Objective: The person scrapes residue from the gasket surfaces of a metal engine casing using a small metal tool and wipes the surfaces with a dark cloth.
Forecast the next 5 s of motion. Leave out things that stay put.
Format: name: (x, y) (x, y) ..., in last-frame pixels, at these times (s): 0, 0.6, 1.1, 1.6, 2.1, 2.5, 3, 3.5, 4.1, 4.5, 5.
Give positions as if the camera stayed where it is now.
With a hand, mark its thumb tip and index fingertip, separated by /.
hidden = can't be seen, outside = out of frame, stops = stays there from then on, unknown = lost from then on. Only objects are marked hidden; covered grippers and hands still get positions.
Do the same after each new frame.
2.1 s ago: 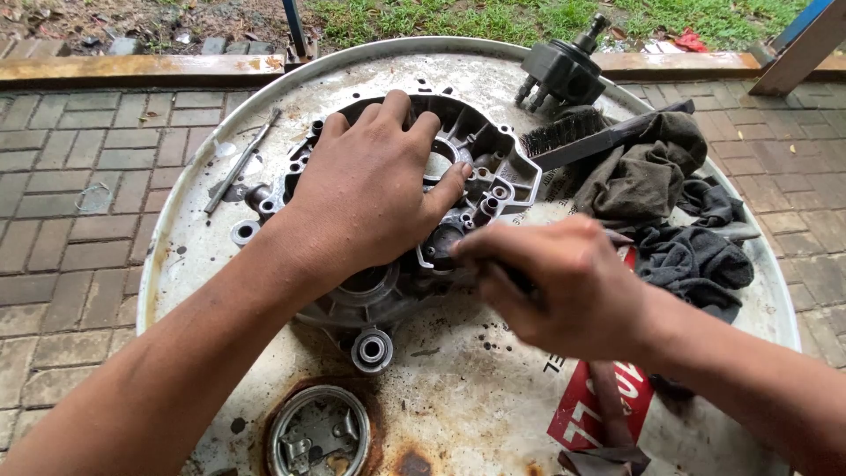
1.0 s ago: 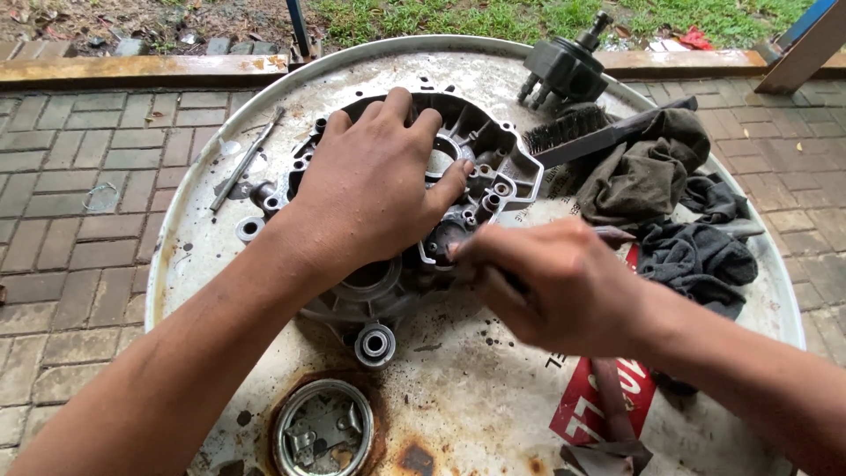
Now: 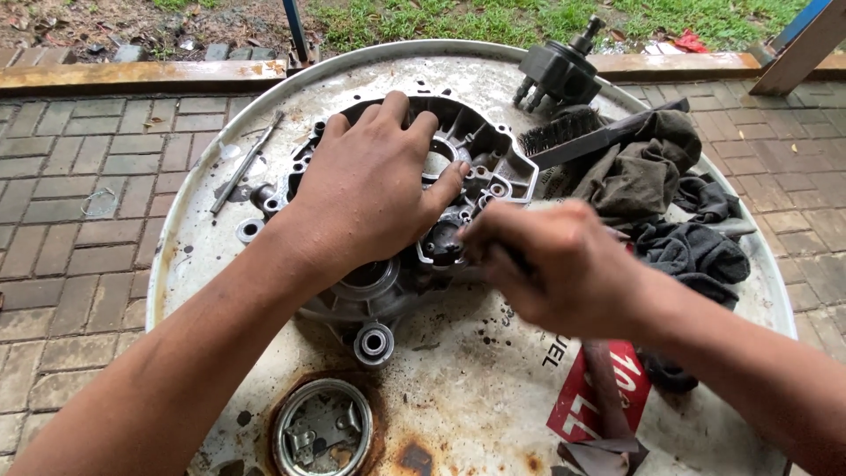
folded reddish-brown sandpaper strip: (510, 257) (516, 252) (562, 202) (527, 238) (507, 269) (517, 245) (500, 271) (514, 234) (519, 224) (499, 267) (524, 224)
right hand: (485, 252)/(471, 250) (482, 247)/(469, 244) (526, 193)/(507, 191) (493, 226)/(472, 225) (481, 253)/(469, 260) (484, 243)/(474, 238) (469, 265)/(460, 265) (493, 229)/(484, 231) (490, 226)/(486, 216) (480, 258)/(466, 269) (497, 225)/(485, 219)

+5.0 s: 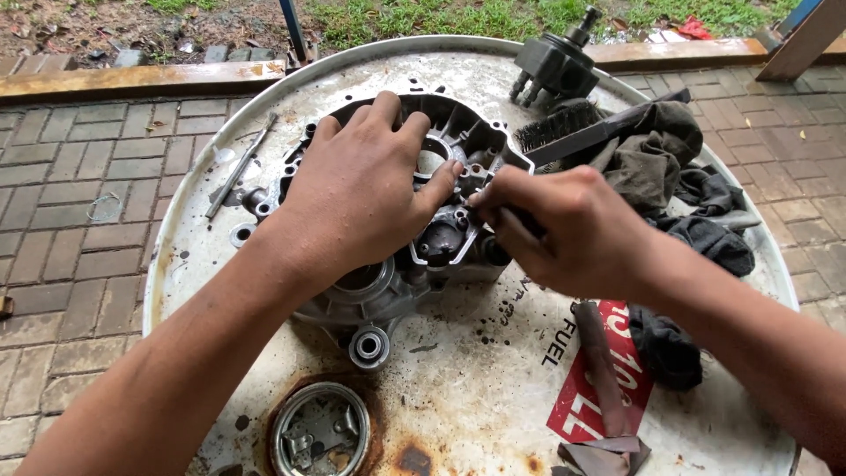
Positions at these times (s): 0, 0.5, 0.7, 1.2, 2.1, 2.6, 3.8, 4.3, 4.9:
folded reddish-brown sandpaper strip: (520, 218) (513, 237) (509, 256) (505, 258) (518, 228) (547, 204) (511, 184) (503, 166) (490, 174)
right hand: (492, 220)/(479, 215) (483, 232)/(466, 232) (474, 253)/(469, 250) (470, 253)/(474, 265) (494, 223)/(481, 225) (508, 202)/(499, 199) (513, 194)/(495, 188) (514, 229)/(495, 205) (511, 254)/(498, 233)

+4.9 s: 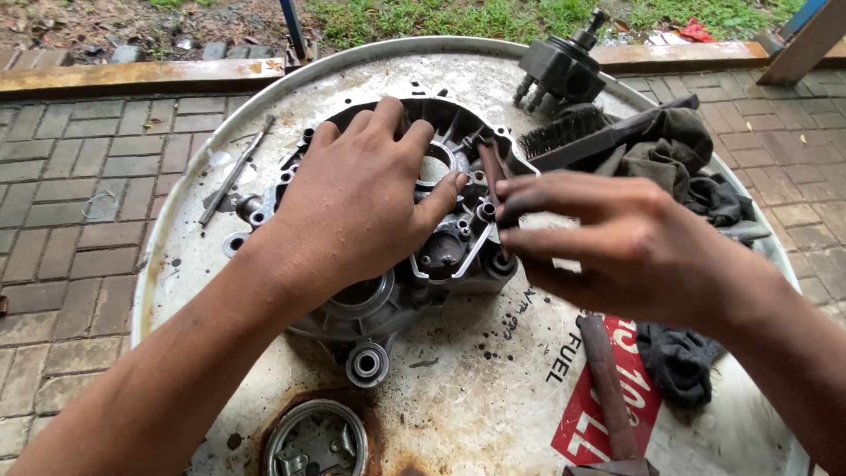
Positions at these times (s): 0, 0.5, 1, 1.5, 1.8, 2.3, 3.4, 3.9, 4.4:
folded reddish-brown sandpaper strip: (494, 182) (488, 190) (490, 201) (483, 198) (490, 218) (518, 168) (502, 176) (494, 189) (502, 189)
left hand: (464, 178)/(426, 149) (459, 189)/(454, 130) (464, 189)/(472, 179) (444, 187)/(437, 199) (435, 182)/(455, 188) (457, 165)/(457, 163) (483, 175)/(498, 178) (483, 181)/(460, 196) (496, 191)/(500, 180)
right hand: (516, 265)/(503, 243) (526, 263)/(522, 250) (519, 253)/(518, 245) (518, 245)/(526, 244) (518, 295)/(534, 295) (588, 180)/(574, 166) (514, 192)/(510, 172) (509, 212)/(496, 191) (512, 212)/(505, 173)

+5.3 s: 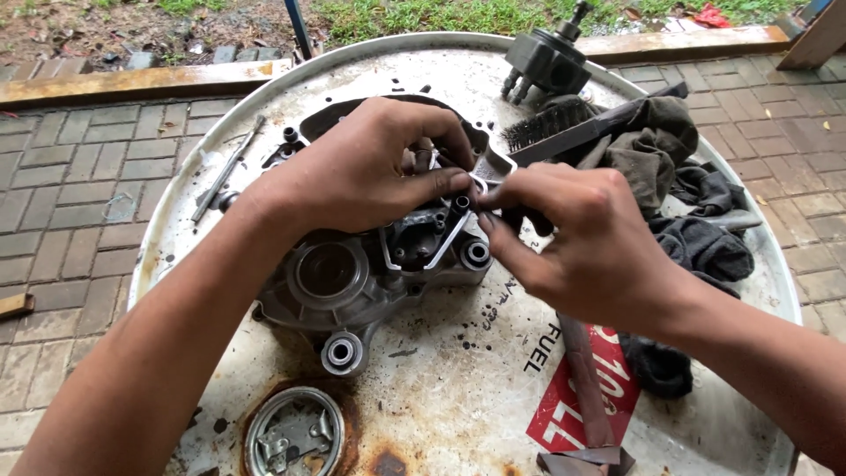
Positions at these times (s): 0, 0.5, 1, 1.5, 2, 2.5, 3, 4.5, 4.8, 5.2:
folded reddish-brown sandpaper strip: (478, 197) (469, 202) (468, 193) (467, 202) (466, 189) (471, 201) (470, 191) (464, 181) (467, 198) (468, 203)
left hand: (469, 191)/(473, 172) (461, 191)/(469, 177) (454, 179)/(463, 171) (453, 183)/(460, 174) (451, 169)/(447, 176) (456, 176)/(455, 176) (456, 173)/(455, 168) (449, 159)/(448, 163) (460, 176)/(458, 170) (456, 172)/(459, 166)
right hand: (487, 225)/(480, 207) (474, 244)/(474, 230) (476, 228)/(466, 207) (473, 250)/(465, 232) (481, 230)/(469, 209) (480, 242)/(472, 231) (481, 238)/(473, 220) (475, 223)/(470, 207) (473, 243)/(470, 235) (476, 256)/(470, 240)

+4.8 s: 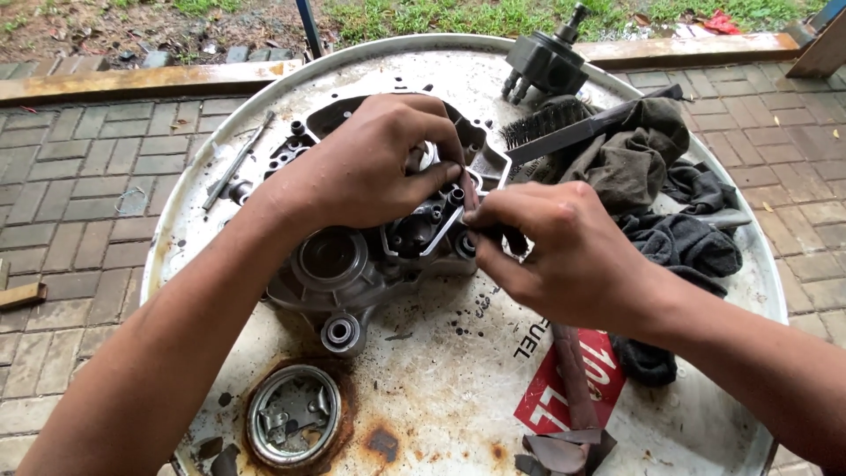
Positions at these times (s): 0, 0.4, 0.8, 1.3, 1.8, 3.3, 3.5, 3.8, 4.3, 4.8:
folded reddish-brown sandpaper strip: (469, 196) (469, 200) (470, 190) (470, 193) (469, 187) (505, 166) (498, 176) (484, 193) (482, 199) (489, 221)
left hand: (462, 174)/(461, 168) (459, 170)/(462, 165) (462, 169)/(459, 169) (463, 176)/(450, 180) (465, 172)/(460, 172) (502, 161)/(487, 154) (509, 173)/(492, 175) (463, 144)/(447, 127) (448, 170)/(431, 128) (443, 187)/(441, 119)
right hand: (474, 239)/(472, 232) (476, 252)/(471, 236) (487, 233)/(475, 233) (479, 258)/(473, 236) (484, 249)/(480, 235) (515, 170)/(504, 156) (517, 174)/(508, 162) (507, 217)/(485, 209) (506, 227)/(483, 215) (506, 253)/(483, 232)

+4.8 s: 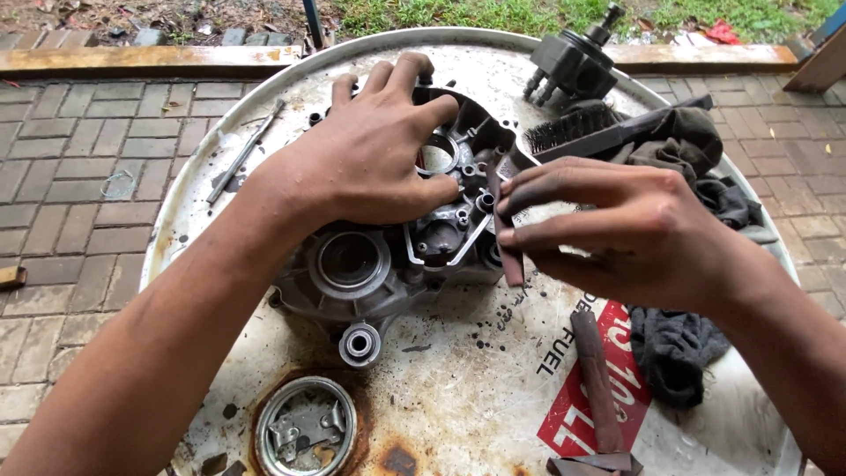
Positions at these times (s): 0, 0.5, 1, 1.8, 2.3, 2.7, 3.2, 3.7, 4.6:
folded reddish-brown sandpaper strip: (505, 227) (508, 223) (498, 190) (497, 188) (500, 186) (496, 181) (496, 180) (497, 187) (512, 177)
right hand: (521, 262)/(499, 240) (516, 263)/(506, 241) (514, 231)/(502, 210) (508, 227)/(495, 207) (515, 227)/(498, 203) (515, 217)/(490, 197) (521, 232)/(496, 199) (511, 239)/(481, 184) (536, 201)/(519, 180)

